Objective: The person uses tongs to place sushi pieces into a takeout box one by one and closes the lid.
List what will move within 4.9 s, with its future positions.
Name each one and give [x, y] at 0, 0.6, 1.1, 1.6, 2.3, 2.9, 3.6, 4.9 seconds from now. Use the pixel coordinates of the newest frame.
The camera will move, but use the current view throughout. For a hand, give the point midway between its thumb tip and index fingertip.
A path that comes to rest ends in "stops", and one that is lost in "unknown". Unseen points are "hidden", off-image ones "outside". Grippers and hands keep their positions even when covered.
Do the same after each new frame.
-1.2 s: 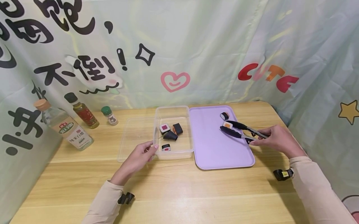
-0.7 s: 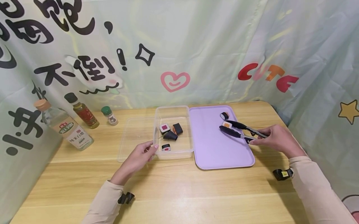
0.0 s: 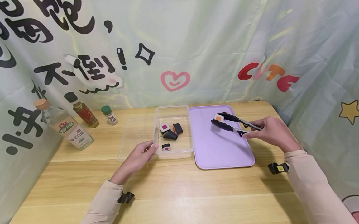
black-tipped metal tongs: [238, 126] [227, 122] [214, 125] [202, 130] [194, 134] [194, 134] [206, 125] [238, 115]
sushi roll with orange square center: [218, 119] [205, 116] [190, 122] [179, 131] [177, 140] [177, 144] stops
right hand: [249, 131] [238, 127] [225, 128] [212, 132] [206, 139] [206, 139] [215, 127] [248, 118]

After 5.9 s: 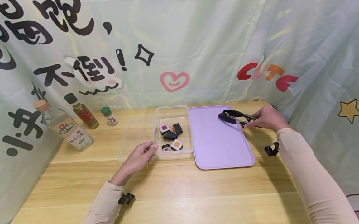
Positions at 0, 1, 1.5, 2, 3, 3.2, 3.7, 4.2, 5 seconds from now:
black-tipped metal tongs: [241, 118] [240, 117] [234, 114] [222, 111] [194, 113] [190, 114] [188, 115] [189, 116] [195, 113]
seaweed sushi with orange-red topping: [224, 115] [224, 113] [217, 110] [205, 107] [176, 112] [174, 114] [173, 116] [174, 117] [174, 122]
right hand: [250, 123] [249, 121] [244, 119] [232, 114] [205, 120] [202, 120] [198, 120] [200, 117] [207, 120]

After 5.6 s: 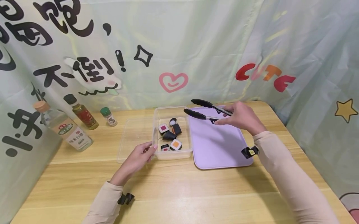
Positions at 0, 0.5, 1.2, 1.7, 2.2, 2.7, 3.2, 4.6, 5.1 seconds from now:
black-tipped metal tongs: [212, 113] [229, 117] [246, 120] [253, 122] [254, 125] [255, 127] stops
left hand: [160, 145] [160, 146] [160, 146] [160, 147] [160, 147] [160, 146] [160, 146] [140, 141] [129, 142]
right hand: [221, 116] [237, 124] [252, 130] [256, 132] [257, 136] [257, 136] [258, 134] [259, 122] [223, 131]

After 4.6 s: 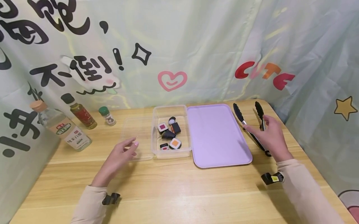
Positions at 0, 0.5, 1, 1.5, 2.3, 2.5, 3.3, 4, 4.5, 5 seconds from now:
clear plastic lid: [136, 134] [136, 134] [136, 134] [136, 134] [136, 134] [135, 134] [132, 135] [130, 133] [132, 129] [145, 121]
left hand: [139, 141] [128, 141] [122, 144] [121, 145] [119, 152] [118, 154] [112, 158] [108, 154] [113, 147] [127, 140]
right hand: [259, 120] [223, 130] [185, 158] [159, 171] [151, 174] [149, 172] [145, 165] [146, 163] [153, 153] [167, 132]

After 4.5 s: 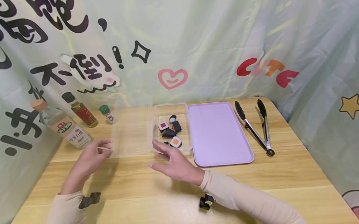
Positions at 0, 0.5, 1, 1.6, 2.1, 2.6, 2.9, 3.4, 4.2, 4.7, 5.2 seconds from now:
clear plastic lid: [132, 128] [145, 120] [159, 113] [167, 110] [167, 107] [167, 101] [167, 99] [169, 98] [171, 100] [172, 103] [171, 108]
left hand: [114, 146] [127, 139] [141, 133] [148, 129] [148, 115] [148, 107] [148, 105] [148, 104] [149, 105] stops
right hand: [153, 153] [167, 131] [183, 113] [190, 105] [190, 103] [192, 99] [193, 98] [194, 99] [196, 101] [196, 103] [197, 107]

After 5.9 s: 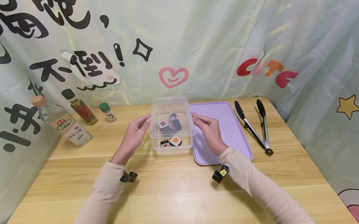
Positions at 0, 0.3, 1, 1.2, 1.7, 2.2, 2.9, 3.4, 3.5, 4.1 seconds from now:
clear plastic lid: [171, 116] [171, 120] [172, 124] stops
left hand: [153, 117] [154, 120] [155, 125] [155, 125] [156, 122] [167, 121] [170, 123] [169, 119] [169, 117] [169, 108]
right hand: [195, 116] [195, 119] [193, 124] [193, 125] [193, 124] [177, 123] unknown

